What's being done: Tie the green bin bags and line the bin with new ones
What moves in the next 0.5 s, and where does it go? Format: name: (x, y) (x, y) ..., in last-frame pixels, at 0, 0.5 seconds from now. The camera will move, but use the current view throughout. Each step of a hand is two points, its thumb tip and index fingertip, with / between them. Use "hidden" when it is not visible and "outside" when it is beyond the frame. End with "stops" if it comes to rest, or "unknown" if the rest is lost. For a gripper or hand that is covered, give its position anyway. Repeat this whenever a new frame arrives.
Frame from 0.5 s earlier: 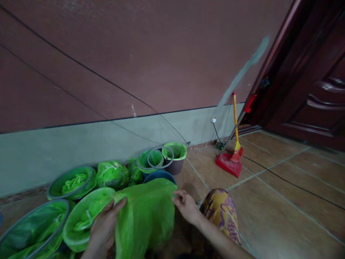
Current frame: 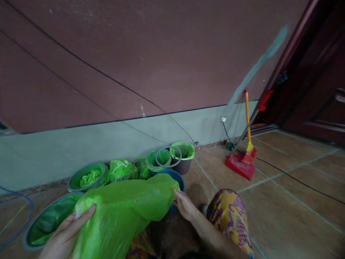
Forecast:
green bin bag: (124, 212) (141, 208)
left hand: (99, 212)/(96, 207) (99, 195)/(94, 185)
right hand: (176, 190)/(169, 190) (190, 174)/(190, 165)

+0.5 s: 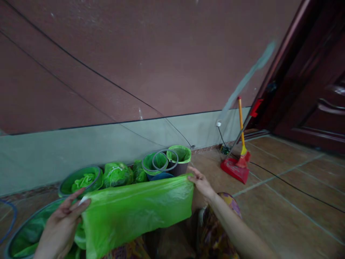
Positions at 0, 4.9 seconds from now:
green bin bag: (137, 212) (162, 195)
left hand: (95, 199)/(89, 188) (151, 194)/(143, 190)
right hand: (187, 178)/(187, 168) (173, 188)/(171, 178)

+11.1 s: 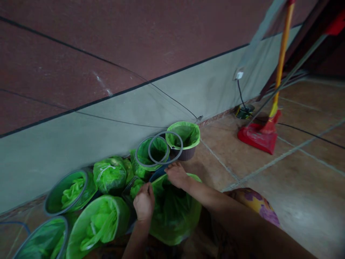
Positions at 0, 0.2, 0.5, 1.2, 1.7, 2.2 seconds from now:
green bin bag: (174, 210) (174, 210) (174, 207) (172, 204) (170, 193) (174, 195)
left hand: (149, 187)/(150, 184) (149, 187)/(150, 184) (146, 190)/(148, 188) (147, 190)/(144, 182) (149, 186)/(147, 176) (159, 176)/(158, 170)
right hand: (170, 176)/(167, 173) (172, 172)/(171, 175) (177, 170)/(174, 169) (176, 171)/(175, 167) (178, 174)/(177, 171) unknown

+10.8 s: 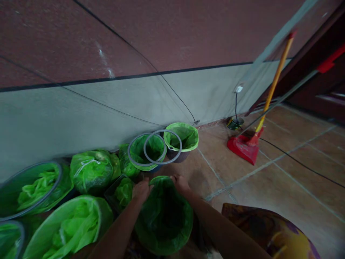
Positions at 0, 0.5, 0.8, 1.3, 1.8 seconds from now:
green bin bag: (164, 215) (164, 215) (164, 215) (164, 216) (163, 204)
blue plastic bin: (164, 217) (164, 216) (164, 217) (164, 217) (163, 206)
left hand: (152, 186)/(148, 181) (147, 194)/(148, 179) (156, 177)/(153, 171) (156, 184)/(155, 184) (152, 181)/(147, 172)
right hand: (172, 177)/(171, 181) (177, 187)/(174, 180) (170, 175)/(170, 172) (167, 182)/(168, 182) unknown

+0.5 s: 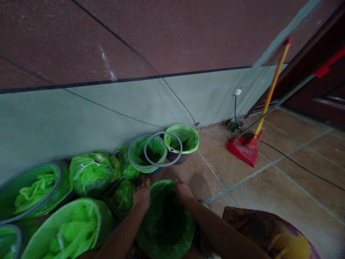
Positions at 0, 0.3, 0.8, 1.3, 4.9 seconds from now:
green bin bag: (165, 218) (165, 218) (165, 219) (164, 207) (165, 212)
blue plastic bin: (165, 219) (165, 220) (165, 220) (164, 209) (165, 213)
left hand: (148, 197)/(149, 182) (157, 179)/(154, 173) (157, 187)/(156, 186) (153, 184)/(148, 173) (147, 187)/(148, 187)
right hand: (178, 189)/(174, 183) (171, 177)/(171, 174) (167, 184)/(168, 184) unknown

